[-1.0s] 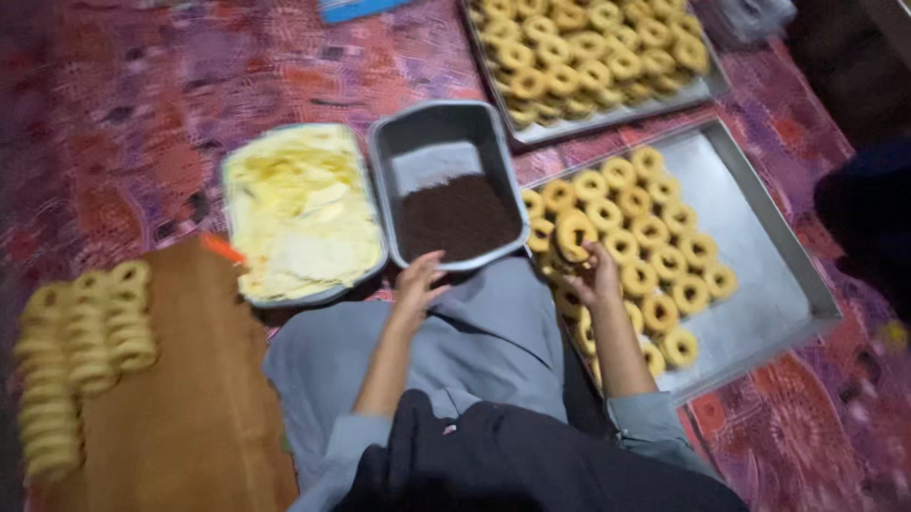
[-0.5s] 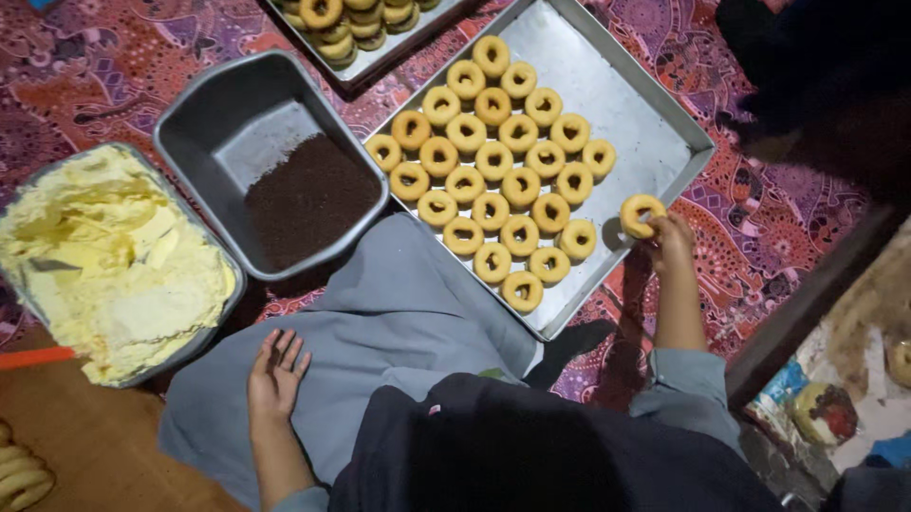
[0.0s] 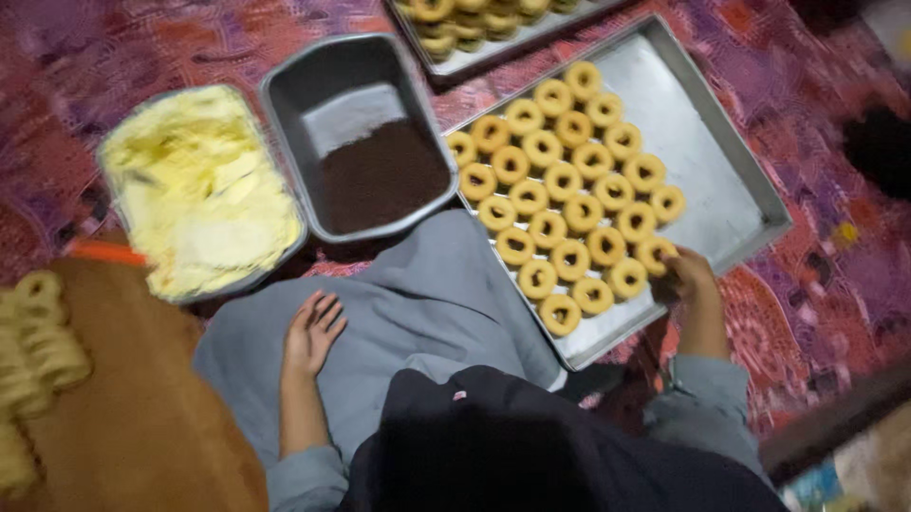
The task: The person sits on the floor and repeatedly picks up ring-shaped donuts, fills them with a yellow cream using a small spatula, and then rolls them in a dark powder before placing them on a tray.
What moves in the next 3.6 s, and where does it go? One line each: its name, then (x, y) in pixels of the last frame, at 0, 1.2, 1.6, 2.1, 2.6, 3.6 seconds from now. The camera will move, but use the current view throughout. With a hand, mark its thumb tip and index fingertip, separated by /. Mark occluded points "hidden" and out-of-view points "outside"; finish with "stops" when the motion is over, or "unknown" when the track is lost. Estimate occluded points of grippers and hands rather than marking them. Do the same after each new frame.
ring donut with dark coating: (656, 256) (614, 284) stops
plain ring donut: (60, 363) (55, 380) (218, 349) (261, 346) (283, 275) (200, 317)
left hand: (308, 305)/(321, 291) (97, 360)/(79, 393) (267, 336)/(238, 344) (282, 328)/(284, 320) (269, 313)/(267, 296) (226, 317)/(247, 290)
right hand: (656, 248)/(654, 239) (504, 208)/(515, 192) (332, 316)/(326, 302) (308, 348)/(286, 316) (315, 278)/(310, 254) (244, 312)/(224, 303)

